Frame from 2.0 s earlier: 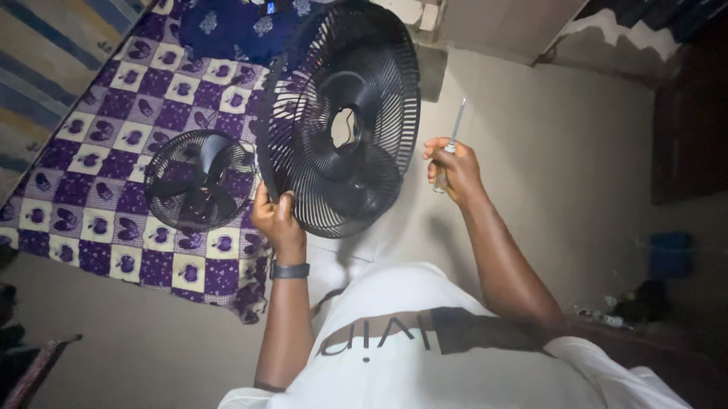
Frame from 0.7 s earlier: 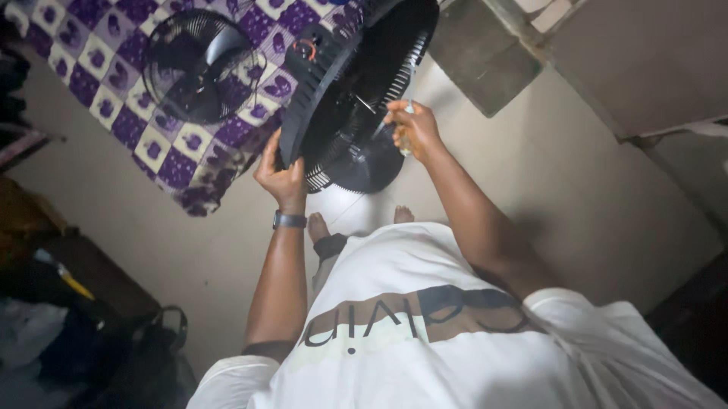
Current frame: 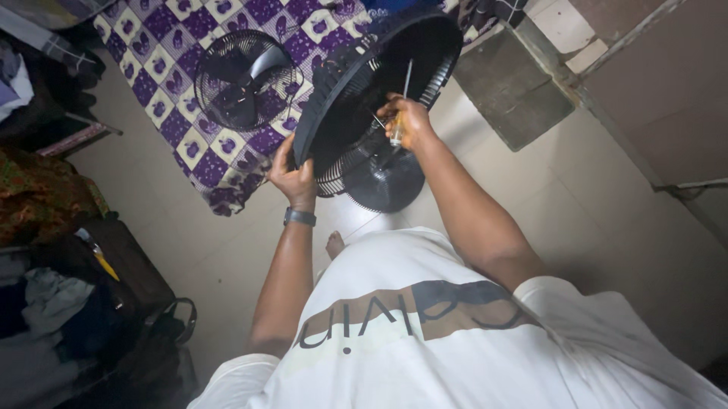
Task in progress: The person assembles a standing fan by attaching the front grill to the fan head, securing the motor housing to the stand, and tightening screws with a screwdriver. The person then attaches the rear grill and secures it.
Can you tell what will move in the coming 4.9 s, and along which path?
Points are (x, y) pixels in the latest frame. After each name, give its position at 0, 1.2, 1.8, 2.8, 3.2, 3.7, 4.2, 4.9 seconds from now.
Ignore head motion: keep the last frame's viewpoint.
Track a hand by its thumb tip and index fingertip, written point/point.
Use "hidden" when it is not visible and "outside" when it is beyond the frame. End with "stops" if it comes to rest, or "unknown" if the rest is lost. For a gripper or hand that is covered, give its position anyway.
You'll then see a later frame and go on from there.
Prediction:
yellow-handled screwdriver: (402, 107) (388, 110) (408, 101) (410, 106) (413, 111) (408, 104) (387, 78) (429, 91)
left hand: (306, 153)/(293, 132) (327, 147)/(306, 115) (292, 125)/(284, 116) (291, 149)/(285, 137) (291, 157)/(284, 144) (298, 165)/(290, 148) (305, 160)/(292, 148) (296, 157)/(296, 152)
right hand: (393, 101)/(389, 99) (379, 105)/(376, 108) (395, 97)/(392, 90) (397, 99)/(394, 94) (398, 108)/(394, 101) (392, 100)/(387, 92) (378, 54)/(380, 57) (408, 97)/(405, 92)

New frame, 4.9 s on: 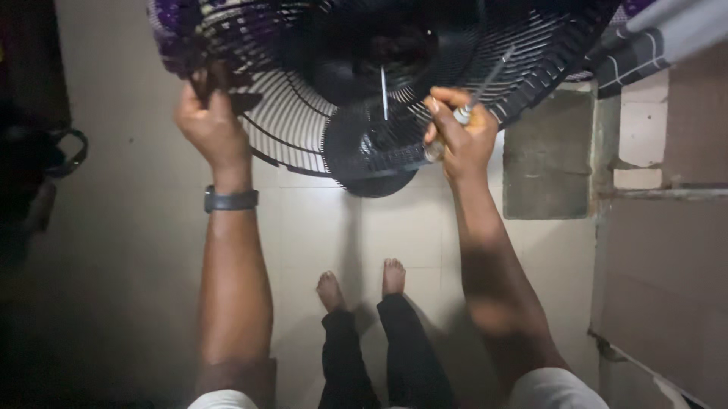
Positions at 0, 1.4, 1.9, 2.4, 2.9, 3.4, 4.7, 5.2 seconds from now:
large black plastic fan grill: (381, 48) (361, 78) (360, 78) (359, 80) (359, 77) (359, 87) (361, 90) (365, 85)
yellow-handled screwdriver: (464, 112) (458, 94) (459, 90) (454, 87) (454, 78) (458, 81) (449, 75) (457, 84)
left hand: (213, 70)/(222, 64) (217, 93)/(236, 101) (218, 94)/(233, 99) (221, 92)/(233, 101) (218, 84)/(232, 105) (215, 83)/(235, 102) (214, 80)/(223, 95) (215, 90)/(216, 91)
right hand: (432, 101)/(433, 91) (434, 78)/(440, 66) (435, 72)/(440, 61) (429, 71)/(434, 62) (427, 61)/(433, 61) (443, 64)/(438, 62) (431, 64)/(434, 63) (434, 65)/(442, 67)

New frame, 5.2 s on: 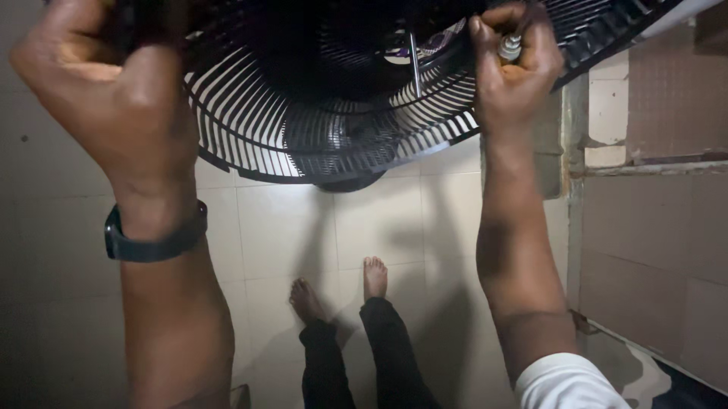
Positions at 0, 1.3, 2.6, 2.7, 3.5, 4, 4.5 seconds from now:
large black plastic fan grill: (384, 45) (383, 47) (383, 20) (385, 17) (391, 20) (390, 26) (386, 25)
yellow-handled screwdriver: (511, 45) (502, 55) (472, 49) (472, 49) (426, 168) (458, 129) (457, 109)
left hand: (134, 51)/(137, 53) (90, 26)/(119, 51) outside outside outside outside outside
right hand: (477, 17)/(490, 20) (472, 32)/(481, 33) (451, 23)/(454, 36) (448, 21)/(450, 36) (419, 167)/(432, 140) (449, 146)/(466, 124) (450, 124)/(467, 103)

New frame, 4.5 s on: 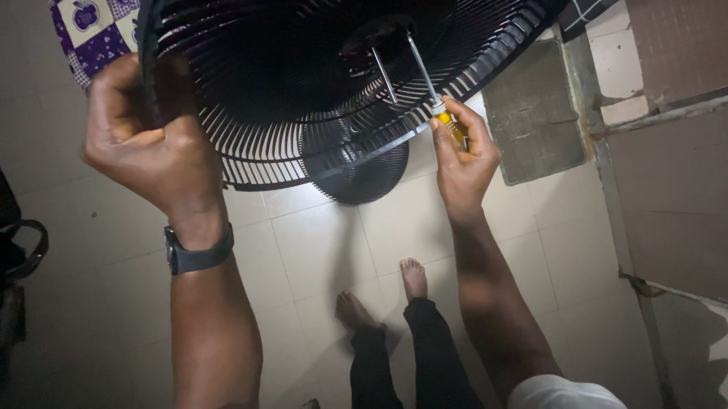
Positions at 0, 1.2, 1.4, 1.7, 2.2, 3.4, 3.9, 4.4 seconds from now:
large black plastic fan grill: (355, 59) (358, 54) (363, 53) (384, 60) (375, 64) (375, 87) (386, 86) (378, 84)
yellow-handled screwdriver: (438, 108) (437, 110) (438, 115) (446, 146) (443, 159) (466, 153) (475, 158) (465, 149)
left hand: (165, 89)/(160, 66) (177, 98)/(166, 69) (183, 109)/(170, 76) (209, 100)/(192, 82) (184, 132)/(167, 89) (177, 109)/(183, 88) (189, 105)/(195, 97) (185, 97)/(192, 96)
right hand: (434, 122)/(446, 101) (430, 128)/(446, 102) (433, 138)/(448, 111) (450, 162)/(450, 140) (442, 193)/(455, 164) (462, 185)/(480, 164) (469, 190)/(489, 169) (462, 184)/(481, 160)

